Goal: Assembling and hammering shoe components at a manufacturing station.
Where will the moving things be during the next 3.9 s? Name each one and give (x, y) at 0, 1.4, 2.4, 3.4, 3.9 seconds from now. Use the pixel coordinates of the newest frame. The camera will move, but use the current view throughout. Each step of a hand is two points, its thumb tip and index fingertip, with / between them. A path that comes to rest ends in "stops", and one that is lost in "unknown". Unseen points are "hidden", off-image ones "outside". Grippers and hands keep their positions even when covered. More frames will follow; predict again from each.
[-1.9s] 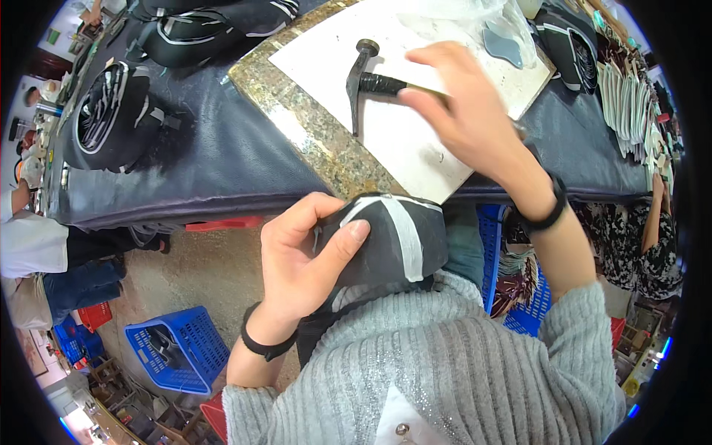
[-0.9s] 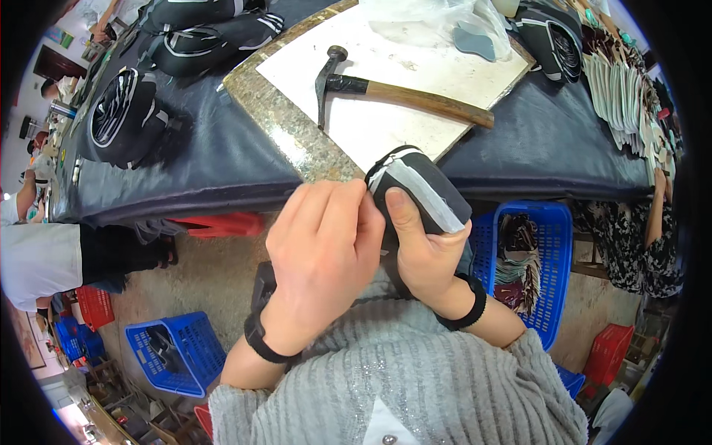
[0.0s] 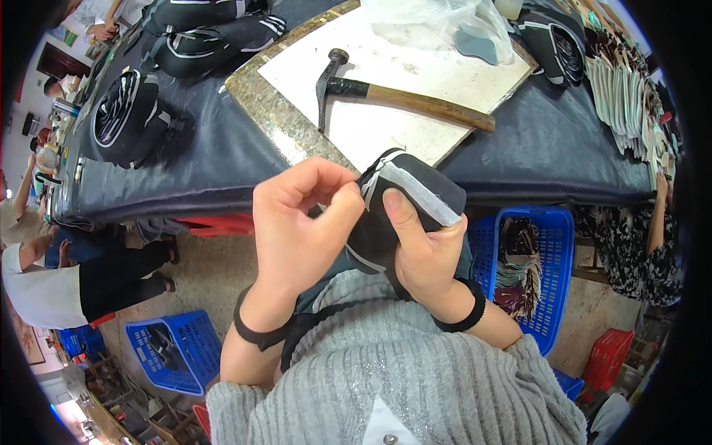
black shoe upper with grey tape: (384, 217) (384, 222) (364, 212) (373, 221) (369, 222)
left hand: (353, 188)/(354, 185) (343, 206)/(344, 185) (319, 204)/(308, 175) (333, 211)/(336, 200) (338, 210)/(336, 204)
right hand: (393, 194)/(393, 175) (428, 167)/(407, 156) (403, 187)/(382, 166) (379, 213)/(379, 190) (388, 199)/(378, 181)

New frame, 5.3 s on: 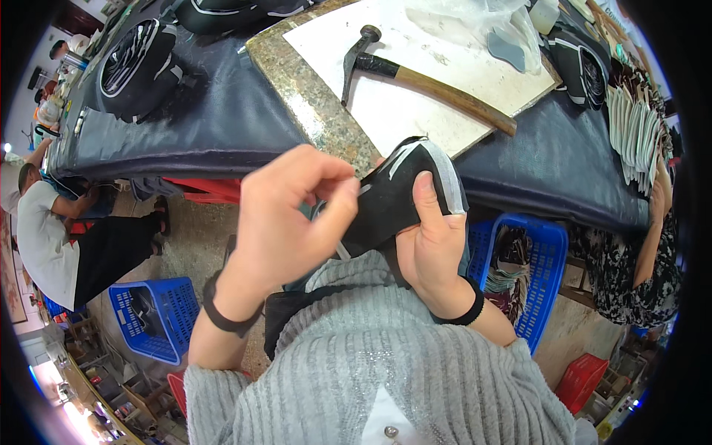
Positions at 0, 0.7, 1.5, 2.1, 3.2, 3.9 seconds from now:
black shoe upper with grey tape: (387, 202) (389, 202) (363, 232) (365, 219) (377, 222) (378, 223)
wooden-handled hammer: (415, 79) (415, 79) (415, 79) (415, 79) (415, 79) (460, 205)
left hand: (343, 183)/(341, 179) (354, 190)/(354, 176) (341, 204)/(339, 196) (344, 213)/(360, 199) (354, 230)/(366, 211) (353, 226)/(366, 207)
right hand: (425, 176)/(408, 154) (428, 178)/(403, 156) (393, 228)/(400, 218) (386, 226)/(388, 201) (405, 178)/(399, 155) (446, 224)/(457, 201)

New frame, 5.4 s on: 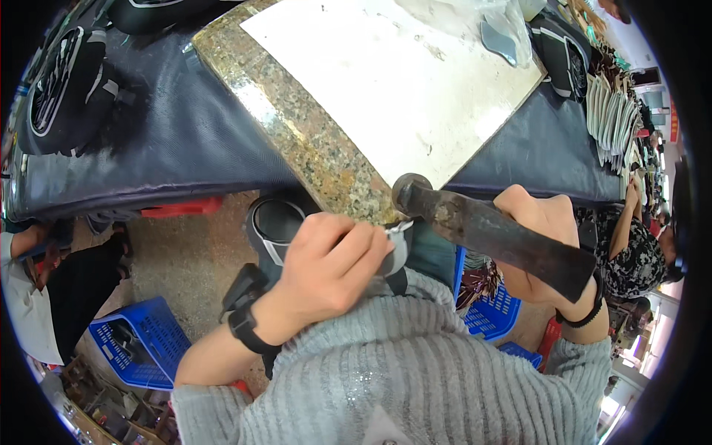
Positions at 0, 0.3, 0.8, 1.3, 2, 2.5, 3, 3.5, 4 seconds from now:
black shoe upper with grey tape: (389, 254) (386, 253) (388, 259) (383, 258) (376, 261) stops
wooden-handled hammer: (484, 228) (451, 248) (447, 252) (448, 251) (439, 255) (440, 248) (435, 244) stops
left hand: (373, 249)/(372, 236) (371, 251)/(370, 235) (371, 254)/(370, 235) (359, 255)/(359, 241) (359, 241)/(359, 233) (341, 256)/(353, 232) (337, 244)/(350, 234) (333, 262)/(354, 241) (346, 250)/(357, 230)
right hand: (458, 256)/(488, 225) (451, 267)/(482, 242) (451, 267)/(480, 243) (448, 268)/(479, 240) (440, 268)/(473, 244) (440, 264)/(473, 241) (437, 260)/(472, 237) stops

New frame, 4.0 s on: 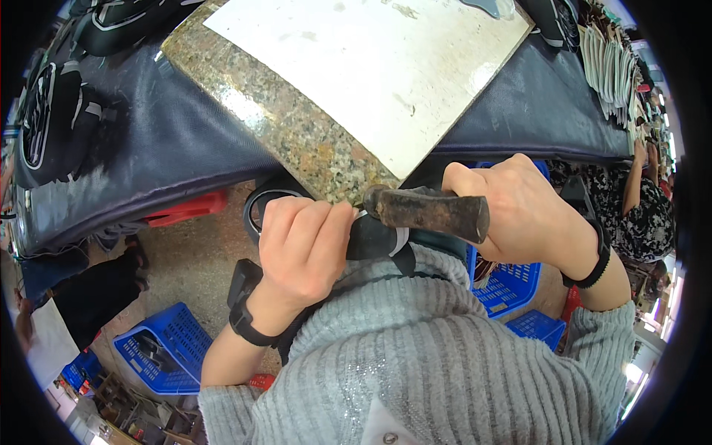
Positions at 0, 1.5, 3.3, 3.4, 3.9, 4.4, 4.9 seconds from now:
black shoe upper with grey tape: (369, 238) (368, 240) (361, 238) (361, 237) (377, 241) (375, 239) (352, 240)
left hand: (340, 228)/(347, 206) (337, 231)/(335, 212) (329, 232)/(334, 210) (329, 230)/(328, 208) (336, 229)/(341, 206) (334, 240)/(342, 209) (327, 220)/(315, 213)
right hand: (434, 231)/(472, 200) (437, 236)/(472, 204) (451, 224)/(468, 189) (453, 224)/(466, 190) (446, 217)/(466, 187) (454, 211)/(466, 185) (431, 224)/(460, 186)

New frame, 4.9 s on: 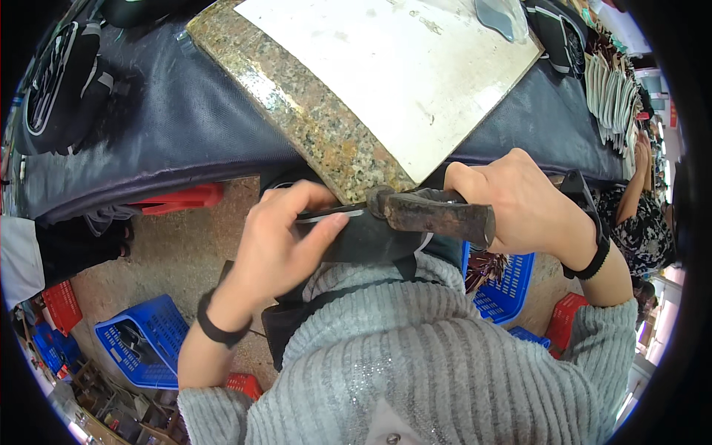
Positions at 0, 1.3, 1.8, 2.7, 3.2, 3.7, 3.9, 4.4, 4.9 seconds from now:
black shoe upper with grey tape: (362, 239) (369, 237) (360, 234) (313, 81) (371, 180) (403, 134) (453, 126) (534, 173) (551, 193)
wooden-handled hammer: (436, 212) (490, 200) (463, 197) (433, 32) stops
left hand: (338, 218)/(327, 209) (336, 215)/(332, 225) (331, 216)/(324, 225) (399, 307)/(405, 215) (271, 105)/(288, 65) (292, 103)/(343, 30) (370, 62)/(391, 19) (512, 114)/(521, 73) (519, 152)/(545, 102)
right hand: (440, 228)/(470, 194) (449, 213)/(475, 178) (471, 211)/(487, 190) (337, 5)/(305, 30) (376, 93)/(342, 88) (434, 59)/(414, 73) (485, 55)/(463, 70) (556, 117)/(539, 131) (579, 143)/(561, 154)

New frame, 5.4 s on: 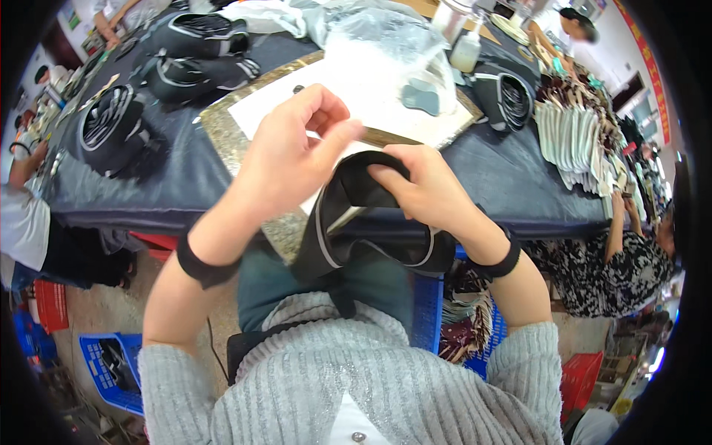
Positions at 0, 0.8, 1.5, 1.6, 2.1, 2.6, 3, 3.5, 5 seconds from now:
black shoe upper with grey tape: (362, 211) (334, 241) (336, 242) (310, 239) (242, 163) (262, 188) (261, 201) stops
left hand: (349, 135)/(335, 127) (276, 143)/(289, 157) (264, 162)/(271, 151) (249, 152)/(257, 142) (196, 168)/(178, 163) (246, 182)/(248, 185) (255, 231)/(247, 213) (252, 234)/(254, 214) (246, 231)/(256, 227)
right hand: (378, 170)/(379, 171) (342, 170)/(331, 162) (336, 164)/(326, 146) (323, 154)/(317, 130) (257, 144)/(261, 133) (272, 171)/(251, 167) (318, 213)/(300, 189) (316, 214)/(300, 193) (316, 219)/(299, 198)

